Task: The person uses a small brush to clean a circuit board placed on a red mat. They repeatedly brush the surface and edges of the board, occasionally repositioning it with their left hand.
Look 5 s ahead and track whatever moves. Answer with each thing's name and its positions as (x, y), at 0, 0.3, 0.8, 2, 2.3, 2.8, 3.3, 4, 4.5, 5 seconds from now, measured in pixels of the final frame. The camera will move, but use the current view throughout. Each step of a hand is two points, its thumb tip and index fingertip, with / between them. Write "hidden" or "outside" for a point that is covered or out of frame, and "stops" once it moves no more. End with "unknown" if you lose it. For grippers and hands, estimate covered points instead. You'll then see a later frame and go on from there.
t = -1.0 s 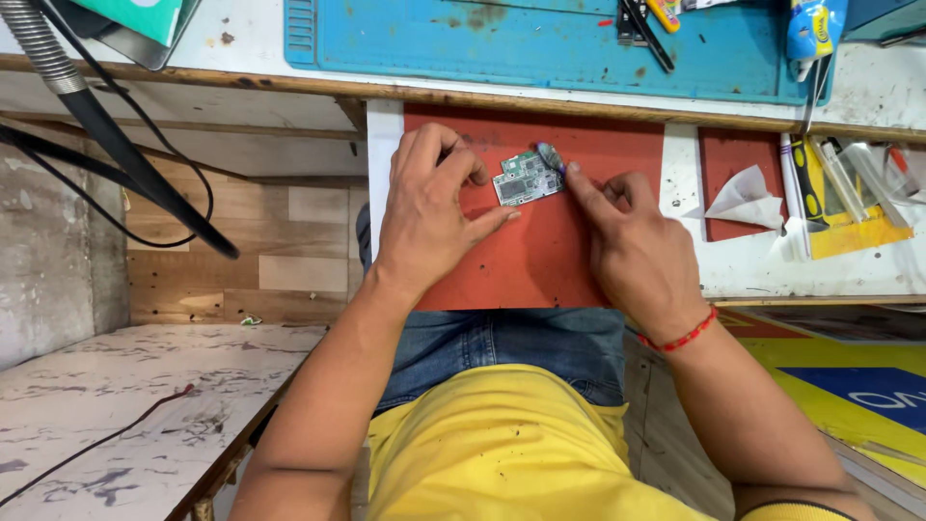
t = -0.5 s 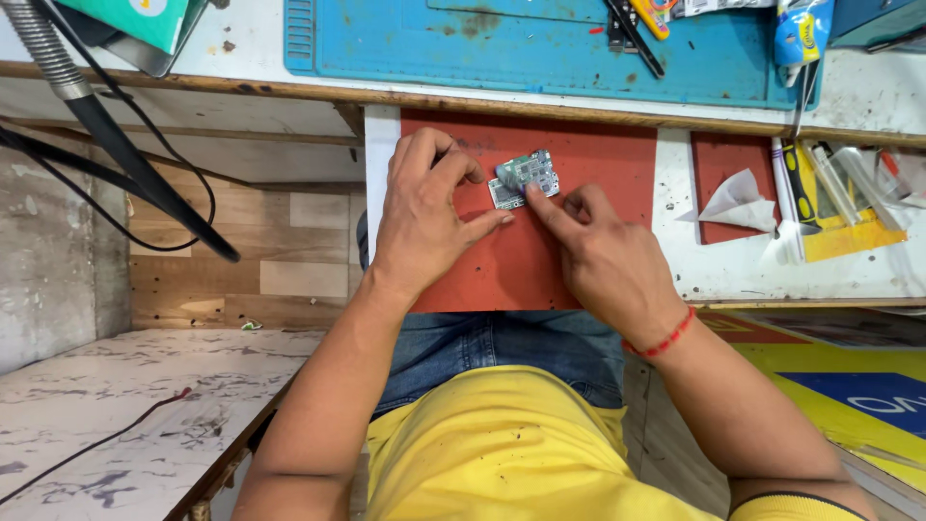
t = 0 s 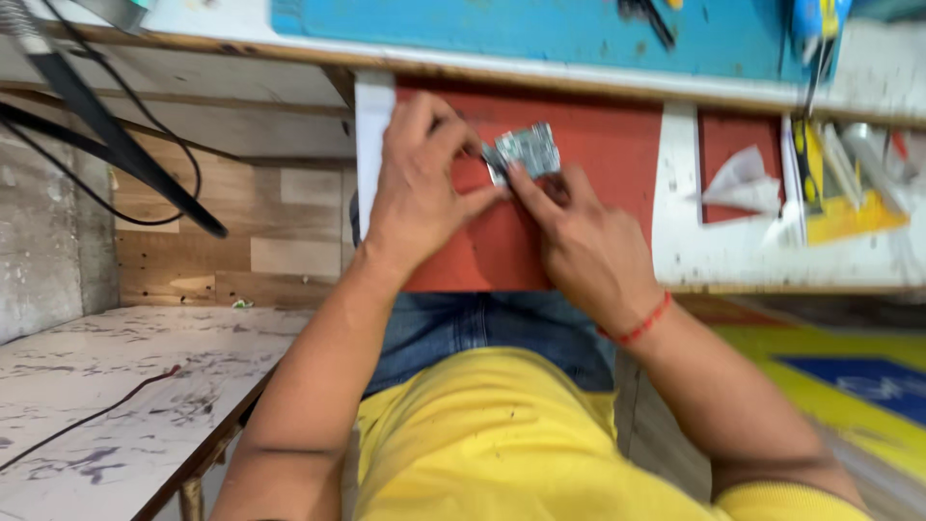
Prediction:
small cleaning brush: (493, 158) (492, 156) (526, 167) (525, 153) (516, 162) (510, 165) (505, 172) (519, 164) (516, 161) (522, 165)
left hand: (502, 196)/(471, 157) (502, 198)/(473, 160) (503, 201)/(489, 155) (499, 191)/(478, 155) (498, 190)/(477, 152) (502, 193)/(478, 168) (504, 192)/(489, 146) (502, 184)/(487, 146) (501, 184)/(486, 146) (501, 184)/(486, 155)
right hand: (564, 231)/(519, 178) (560, 232)/(517, 182) (582, 228)/(539, 177) (580, 205)/(541, 152) (583, 222)/(544, 167) (586, 226)/(542, 168) (575, 224)/(539, 170) (585, 211)/(544, 158) (581, 208)/(542, 152) (580, 213)/(545, 160)

